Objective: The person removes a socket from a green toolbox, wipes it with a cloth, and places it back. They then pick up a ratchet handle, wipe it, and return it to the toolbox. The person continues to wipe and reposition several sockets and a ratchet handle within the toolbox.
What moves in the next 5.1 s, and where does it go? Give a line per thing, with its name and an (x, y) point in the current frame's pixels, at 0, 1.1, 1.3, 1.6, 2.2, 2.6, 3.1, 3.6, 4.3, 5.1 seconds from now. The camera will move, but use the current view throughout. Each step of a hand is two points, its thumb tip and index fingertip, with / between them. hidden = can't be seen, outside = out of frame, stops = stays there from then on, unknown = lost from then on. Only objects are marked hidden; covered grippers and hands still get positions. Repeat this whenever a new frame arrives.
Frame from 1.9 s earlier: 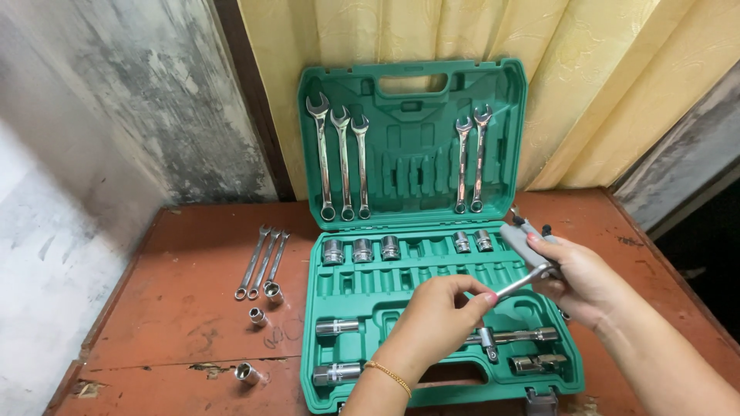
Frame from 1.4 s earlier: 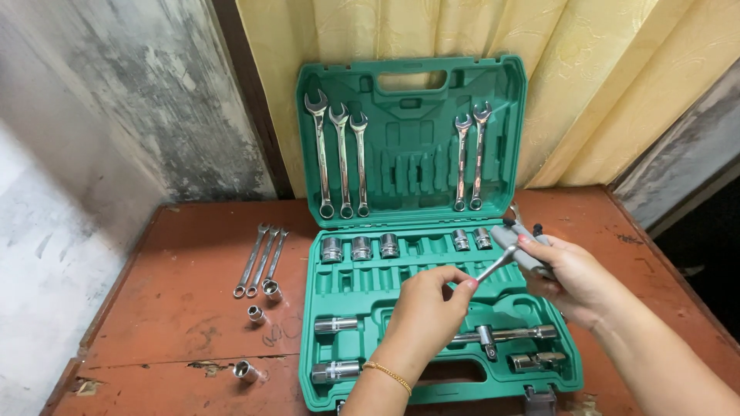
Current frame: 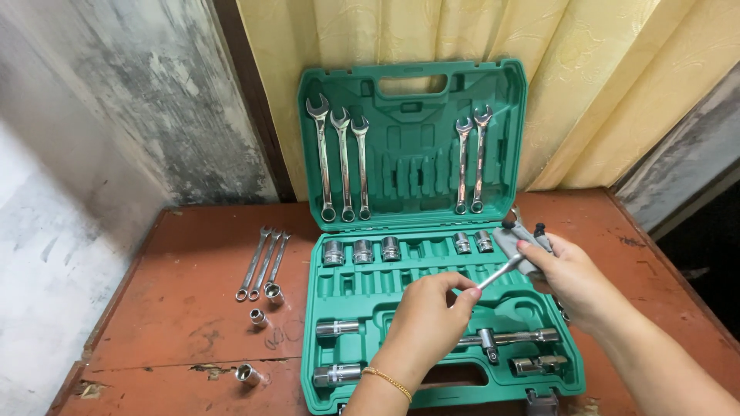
silver combination wrench: (489, 280) (507, 286) (488, 275) (496, 280) (463, 268) (463, 289) (494, 278) (504, 275) (501, 284) (458, 325)
gray cloth with black trim: (521, 246) (525, 250) (528, 252) (529, 252) (521, 254) (487, 277) (518, 265) (525, 261) (494, 293) (510, 330)
left hand: (476, 289)/(479, 300) (491, 292)/(492, 308) (475, 283)/(478, 295) (480, 287)/(483, 302) (450, 278)/(453, 289) (464, 293)/(465, 292) (476, 293)/(478, 293) (474, 293)/(480, 314) (441, 252)/(429, 251) (439, 282)/(407, 316)
right hand: (519, 244)/(526, 254) (531, 239)/(538, 257) (532, 239)/(535, 254) (533, 237)/(532, 252) (526, 240)/(522, 251) (483, 280)/(500, 288) (542, 249)/(511, 261) (532, 239)/(525, 247) (487, 286)/(481, 284) (494, 334)/(494, 338)

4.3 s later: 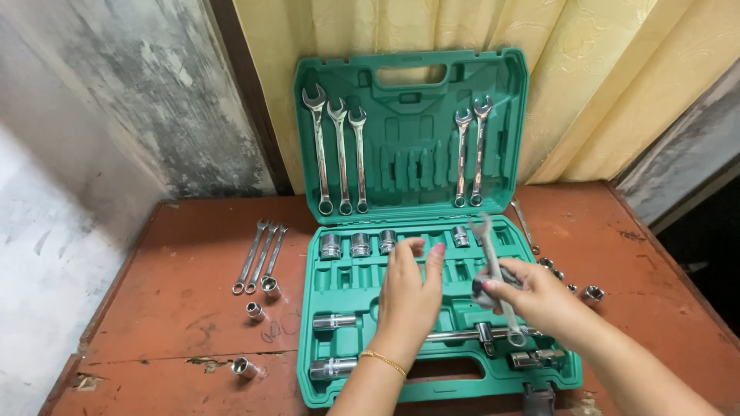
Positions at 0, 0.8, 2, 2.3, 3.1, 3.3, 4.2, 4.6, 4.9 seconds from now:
silver combination wrench: (497, 280) (453, 321) (480, 307) (478, 313) (472, 280) (465, 275) (464, 266) (456, 270) (452, 271)
gray cloth with black trim: (490, 289) (506, 326) (559, 284) (518, 304) (532, 261) (567, 249) (546, 260) (516, 259) (487, 261)
left hand: (437, 247)/(424, 246) (435, 277)/(402, 312) (458, 302)/(452, 325) (467, 305)/(458, 324) (445, 270)/(437, 296) (441, 261)/(430, 287) (454, 273)/(438, 268) (440, 264)/(435, 260) (430, 255)/(438, 263)
right hand: (483, 281)/(477, 280) (489, 331)/(489, 334) (560, 279)/(556, 273) (517, 313)/(523, 295) (520, 266)/(528, 259) (563, 245)/(564, 252) (541, 256)/(542, 259) (506, 254)/(512, 254) (481, 269)/(492, 270)

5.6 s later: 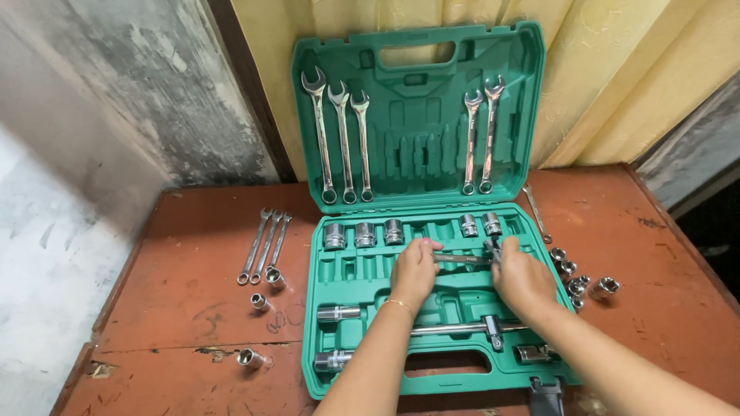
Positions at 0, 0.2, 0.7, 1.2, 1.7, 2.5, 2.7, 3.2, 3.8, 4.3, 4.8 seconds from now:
gray cloth with black trim: (494, 251) (443, 249) (505, 254) (502, 254) (511, 249) (478, 251) (507, 249) (457, 254) (461, 255) (508, 256) (457, 256)
left hand: (425, 242)/(441, 251) (423, 244)/(428, 241) (425, 244)/(426, 239) (436, 277)/(432, 262) (451, 270)/(439, 270) (433, 273)/(426, 270) stops
right hand: (493, 266)/(508, 260) (439, 258)/(453, 251) (501, 265)/(517, 259) (499, 264)/(514, 259) (505, 255)/(519, 250) (474, 261)/(484, 253) (504, 259)/(517, 255) (453, 263)/(464, 257) (462, 267)/(470, 259) (508, 266)/(521, 262) (454, 266)/(465, 261)

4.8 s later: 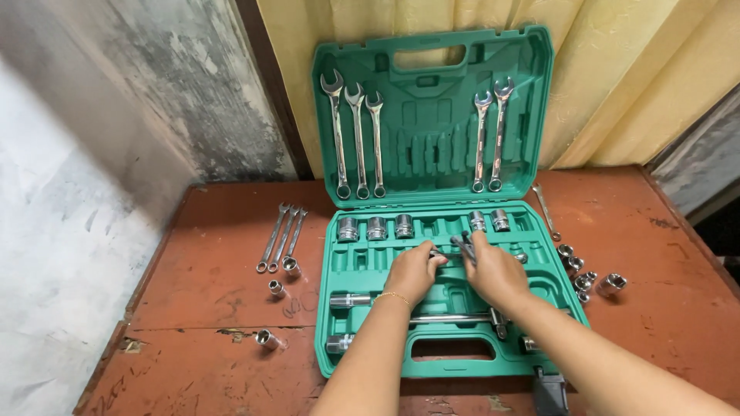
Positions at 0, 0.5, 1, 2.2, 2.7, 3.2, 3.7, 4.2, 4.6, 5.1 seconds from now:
gray cloth with black trim: (466, 247) (470, 247) (476, 247) (517, 255) (466, 254) (512, 248) (452, 256) (519, 250) (475, 251) (513, 247)
left hand: (444, 260)/(436, 258) (444, 258)/(435, 257) (444, 258)/(436, 258) (448, 265)/(444, 265) (446, 269)/(443, 265) (451, 274)/(440, 268) (445, 272)/(440, 269) (450, 272)/(442, 268) stops
right hand: (463, 257)/(474, 252) (472, 258)/(482, 253) (477, 256)/(485, 253) (510, 263)/(523, 262) (462, 265)/(472, 261) (508, 258)/(518, 251) (450, 266)/(460, 262) (521, 263)/(528, 254) (473, 265)/(478, 259) (512, 262)/(518, 254)

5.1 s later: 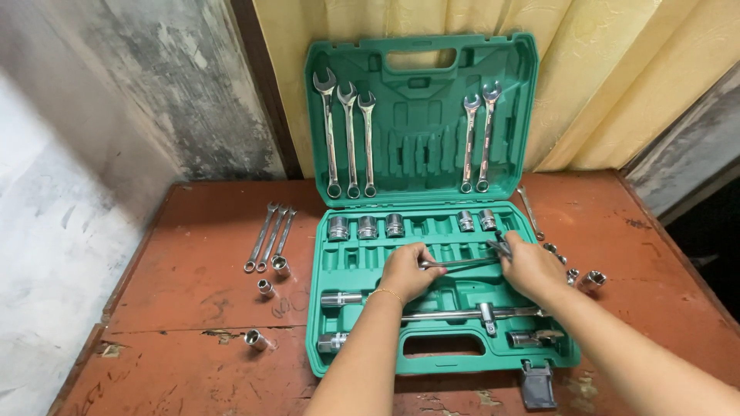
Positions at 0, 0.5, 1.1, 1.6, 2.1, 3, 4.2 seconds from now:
gray cloth with black trim: (501, 246) (510, 246) (509, 253) (445, 263) (512, 252) (469, 255) (444, 259)
right hand: (500, 261)/(504, 254) (508, 260)/(515, 251) (507, 267)/(516, 258) (446, 274)/(452, 267) (511, 265)/(520, 258) (463, 267)/(471, 260) (446, 270)/(454, 263)

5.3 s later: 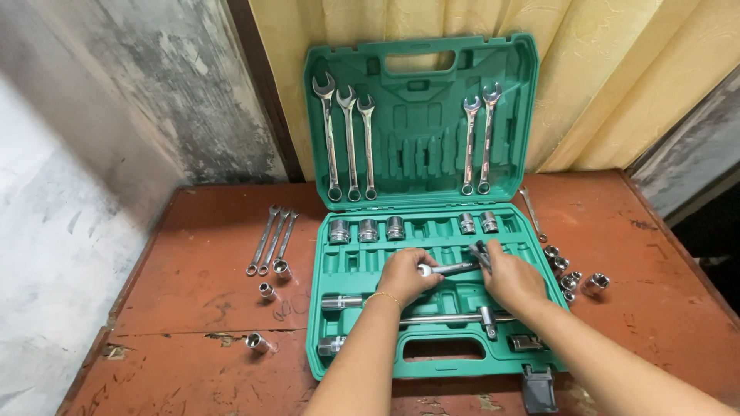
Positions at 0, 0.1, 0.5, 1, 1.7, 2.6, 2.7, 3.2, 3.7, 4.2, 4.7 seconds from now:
gray cloth with black trim: (481, 255) (496, 252) (465, 256) (496, 252) (458, 257) (445, 259) (455, 257) (495, 250) (441, 260) (497, 250) (441, 259)
right hand: (482, 271)/(491, 261) (497, 266)/(507, 258) (466, 272)/(474, 264) (498, 266)/(508, 257) (462, 273)/(469, 260) (449, 272)/(454, 262) (457, 269)/(464, 261) (497, 263)/(506, 255) (443, 272)/(450, 264) (500, 267)/(508, 257) (446, 272)/(452, 262)

